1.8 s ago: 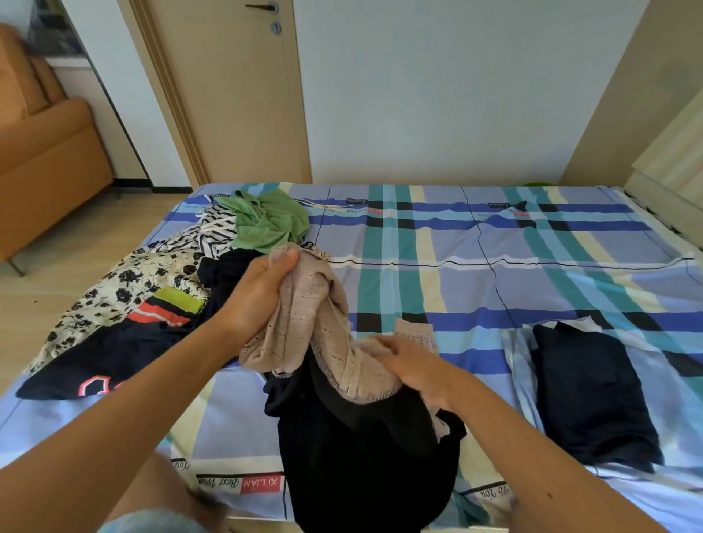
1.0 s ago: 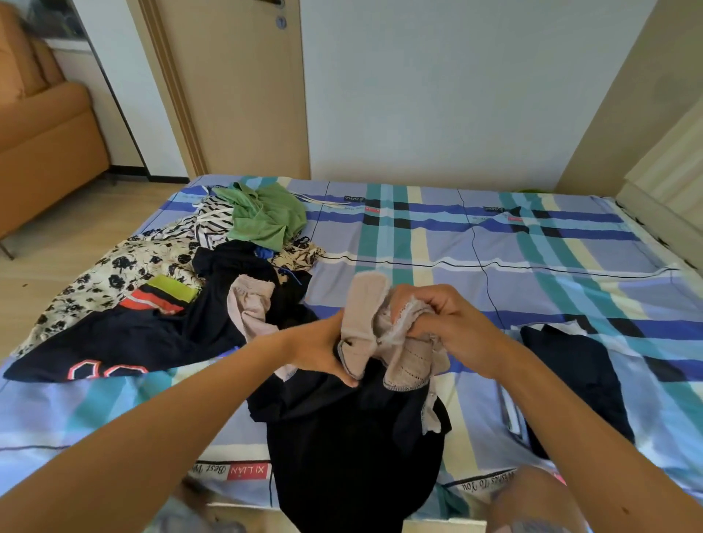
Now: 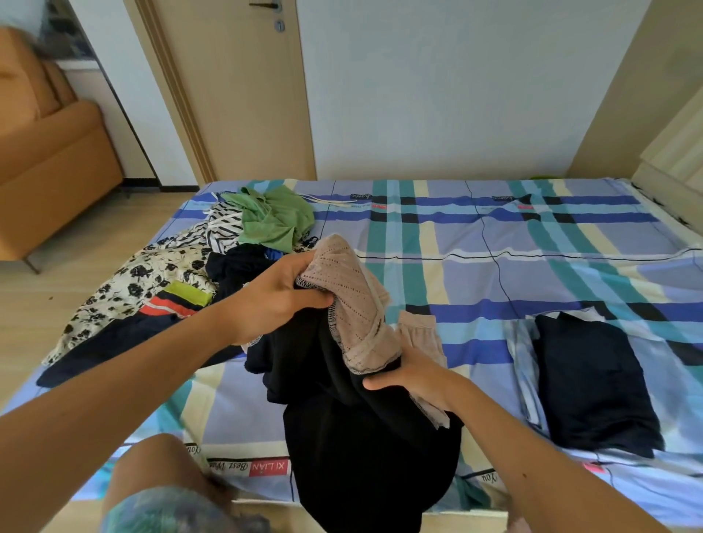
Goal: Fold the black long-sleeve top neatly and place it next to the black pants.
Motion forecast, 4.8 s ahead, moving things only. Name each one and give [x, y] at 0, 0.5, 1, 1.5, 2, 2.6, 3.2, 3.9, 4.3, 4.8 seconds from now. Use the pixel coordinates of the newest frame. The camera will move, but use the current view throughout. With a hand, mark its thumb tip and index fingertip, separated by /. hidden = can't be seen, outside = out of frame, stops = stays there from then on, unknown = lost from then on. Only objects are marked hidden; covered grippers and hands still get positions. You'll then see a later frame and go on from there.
black top with beige long sleeves and collar: [360, 401] [359, 379] [360, 352] [352, 209] outside [323, 59] [381, 380] [369, 328] [374, 343] [367, 336]
left hand: [328, 298]/[346, 279] [292, 306]/[299, 269] [243, 241]/[221, 249] outside unknown
right hand: [364, 391]/[365, 346] [417, 291]/[416, 267] [442, 241]/[450, 219] outside unknown

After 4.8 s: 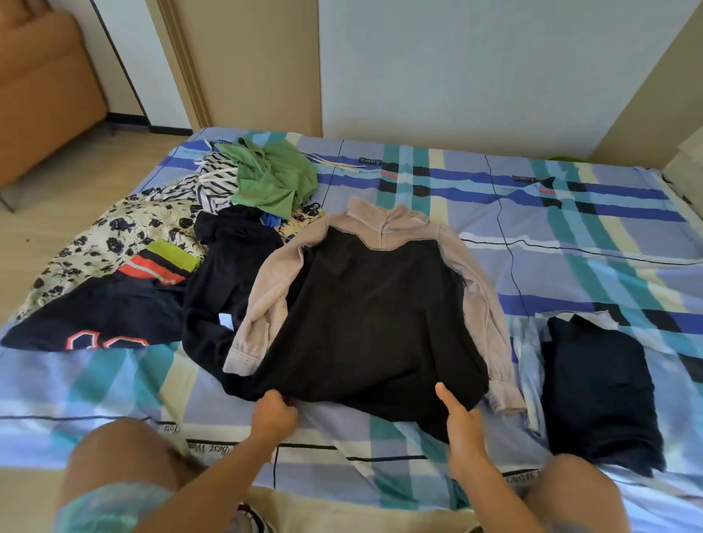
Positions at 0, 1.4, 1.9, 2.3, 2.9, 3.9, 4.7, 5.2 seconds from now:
black top with beige long sleeves and collar: [368, 324] [384, 322] [381, 342] [389, 339] [387, 330] [378, 337] [396, 318] [398, 320]
left hand: [288, 411]/[281, 409] [279, 259]/[266, 282] [330, 371]/[326, 354] [362, 343]/[359, 324] [412, 345]/[401, 314] [413, 347]/[400, 314] [443, 273]/[435, 263] [467, 279]/[463, 266]
right hand: [434, 386]/[445, 388] [480, 301]/[494, 310] [434, 399]/[457, 377] [456, 344]/[484, 331] [469, 342]/[485, 317] [463, 344]/[480, 317] [518, 251]/[531, 225] [590, 276]/[582, 272]

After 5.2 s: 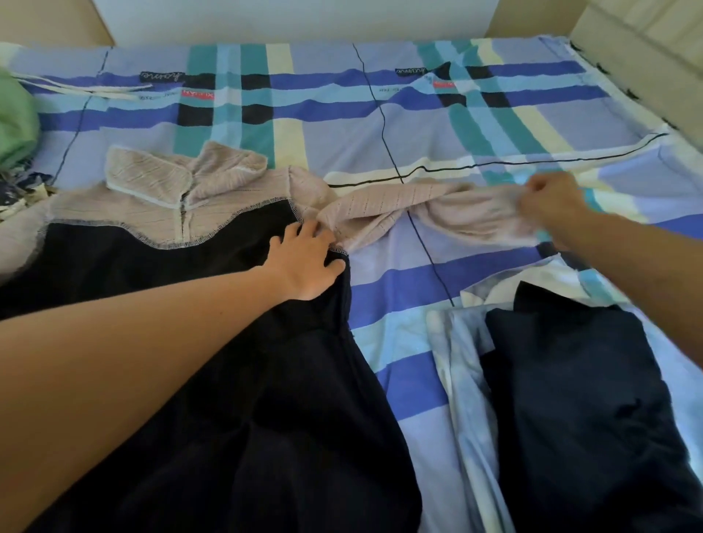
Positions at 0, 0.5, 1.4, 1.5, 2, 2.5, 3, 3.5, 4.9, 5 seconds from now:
black top with beige long sleeves and collar: [231, 374] [242, 375] [206, 378] [191, 384] [123, 409] [28, 440] [47, 466] [96, 448] [199, 368] [218, 362]
left hand: [342, 259]/[334, 234] [363, 275]/[362, 226] [258, 234]/[238, 217] [200, 250]/[184, 231] outside outside outside outside [20, 199]/outside [61, 222]/[33, 185]
right hand: [531, 208]/[519, 203] [540, 210]/[554, 218] [334, 64]/[344, 58] [214, 93]/[219, 82] [12, 335]/[36, 279] outside outside [66, 345]/[42, 331] [291, 168]/[307, 157] [285, 189]/[311, 161]

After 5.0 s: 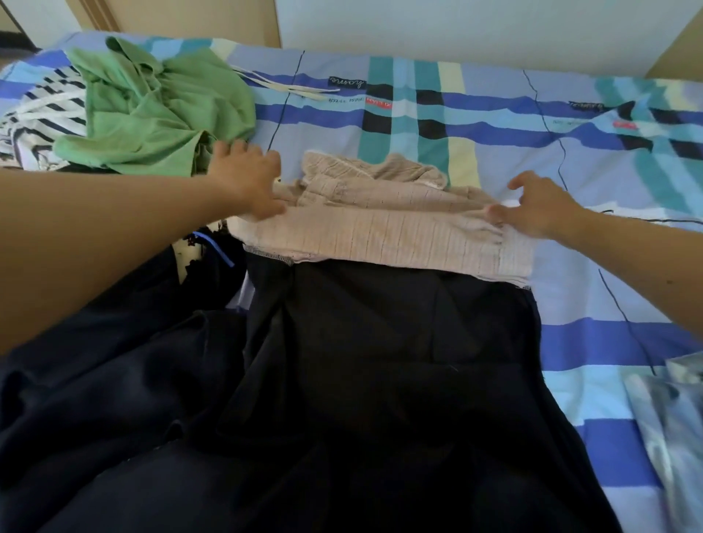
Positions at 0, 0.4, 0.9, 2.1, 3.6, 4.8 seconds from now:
black top with beige long sleeves and collar: [384, 363] [385, 363] [386, 360] outside outside outside
left hand: [289, 205]/[272, 169] [335, 246]/[309, 172] [331, 236]/[332, 217] outside outside outside
right hand: [484, 211]/[510, 188] [441, 258]/[451, 183] [448, 254]/[453, 239] outside outside outside

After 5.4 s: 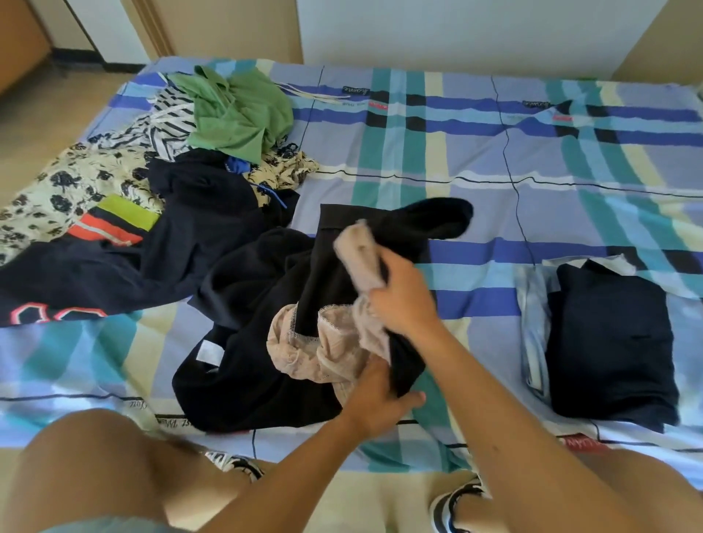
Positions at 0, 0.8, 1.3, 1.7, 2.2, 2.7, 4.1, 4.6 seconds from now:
black top with beige long sleeves and collar: [335, 319] [311, 327] [323, 324] [322, 315] [357, 284] [352, 293] [375, 319] [373, 316]
left hand: [421, 392]/[404, 348] [326, 282]/[331, 292] [361, 247]/[356, 196] [365, 238]/[355, 222] [385, 191]/[383, 153] [299, 335]/[261, 318] [313, 337]/[290, 352] [315, 290]/[319, 288]
right hand: [371, 290]/[362, 249] [386, 283]/[379, 236] [386, 292]/[388, 292] [394, 288]/[393, 291] [435, 407]/[452, 405] [401, 357]/[421, 347] [435, 354]/[443, 352] [431, 344]/[445, 338]

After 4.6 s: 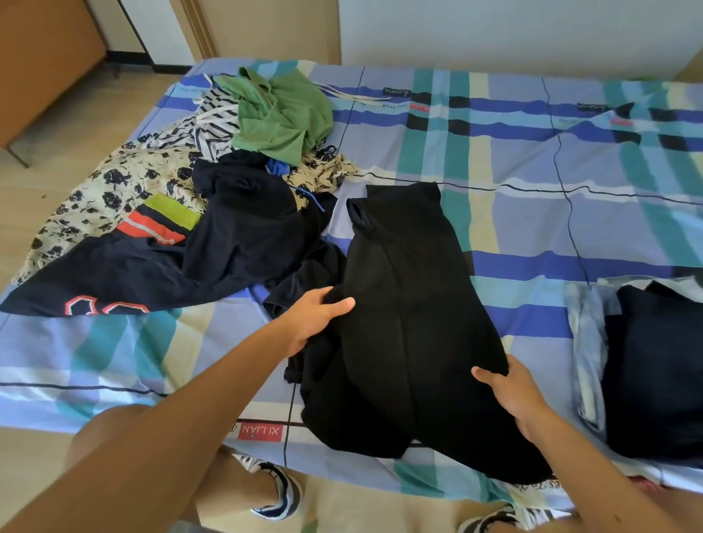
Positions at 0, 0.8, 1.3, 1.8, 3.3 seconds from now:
black top with beige long sleeves and collar: [412, 330] [413, 335] [414, 336] [413, 333] [427, 380]
left hand: [355, 300]/[358, 298] [370, 404]/[360, 406] [367, 301]/[343, 296] [395, 281]/[378, 300] [405, 382]/[388, 353]
right hand: [473, 363]/[486, 357] [465, 380]/[474, 373] [469, 298]/[481, 297] [443, 290]/[437, 292] [455, 375]/[470, 375]

